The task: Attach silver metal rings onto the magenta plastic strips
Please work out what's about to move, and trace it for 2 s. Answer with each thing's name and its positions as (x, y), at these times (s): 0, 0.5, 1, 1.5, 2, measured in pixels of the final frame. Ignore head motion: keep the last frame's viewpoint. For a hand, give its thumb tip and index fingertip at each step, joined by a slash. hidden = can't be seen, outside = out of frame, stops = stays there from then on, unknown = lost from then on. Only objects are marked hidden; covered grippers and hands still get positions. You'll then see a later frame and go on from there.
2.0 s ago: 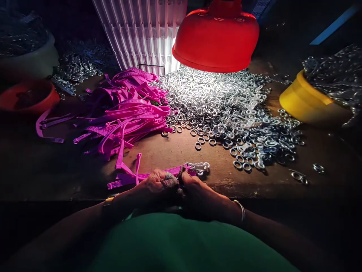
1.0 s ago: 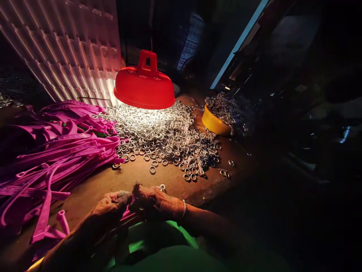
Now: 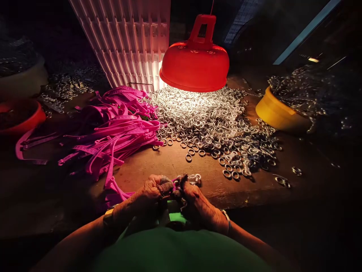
magenta plastic strip: (175, 186) (172, 191) (170, 187) (169, 184) (168, 199)
left hand: (175, 184)/(170, 191) (176, 194)/(168, 204) (178, 196)/(168, 198) unknown
right hand: (174, 194)/(172, 191) (175, 204)/(175, 200) (171, 197)/(173, 196) (176, 194)/(164, 186) unknown

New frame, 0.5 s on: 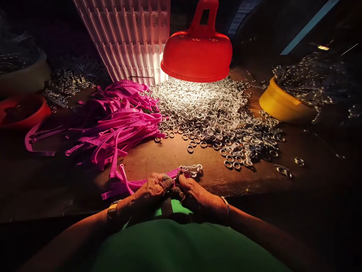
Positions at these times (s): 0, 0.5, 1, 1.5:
right hand: (177, 191)/(177, 187) (173, 185)/(175, 184) (178, 181)/(166, 174) unknown

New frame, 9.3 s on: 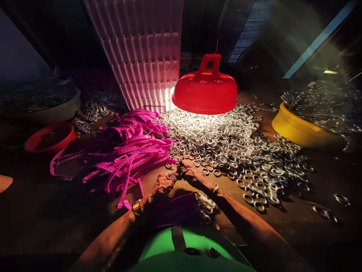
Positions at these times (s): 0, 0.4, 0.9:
magenta plastic strip: hidden (179, 188) (185, 216)
right hand: (179, 167)/(179, 171) (182, 195)/(179, 188) unknown

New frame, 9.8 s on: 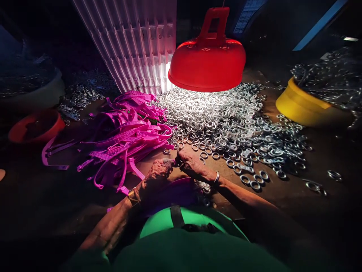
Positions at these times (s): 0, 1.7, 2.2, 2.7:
magenta plastic strip: (170, 164) (172, 169) (174, 170) (179, 168)
left hand: (174, 163)/(173, 164) (176, 166)/(179, 168) (179, 170)/(179, 172) (181, 173)/(179, 175)
right hand: (181, 163)/(181, 162) (183, 168)/(178, 164) (185, 170)/(182, 167) (183, 165)/(183, 170)

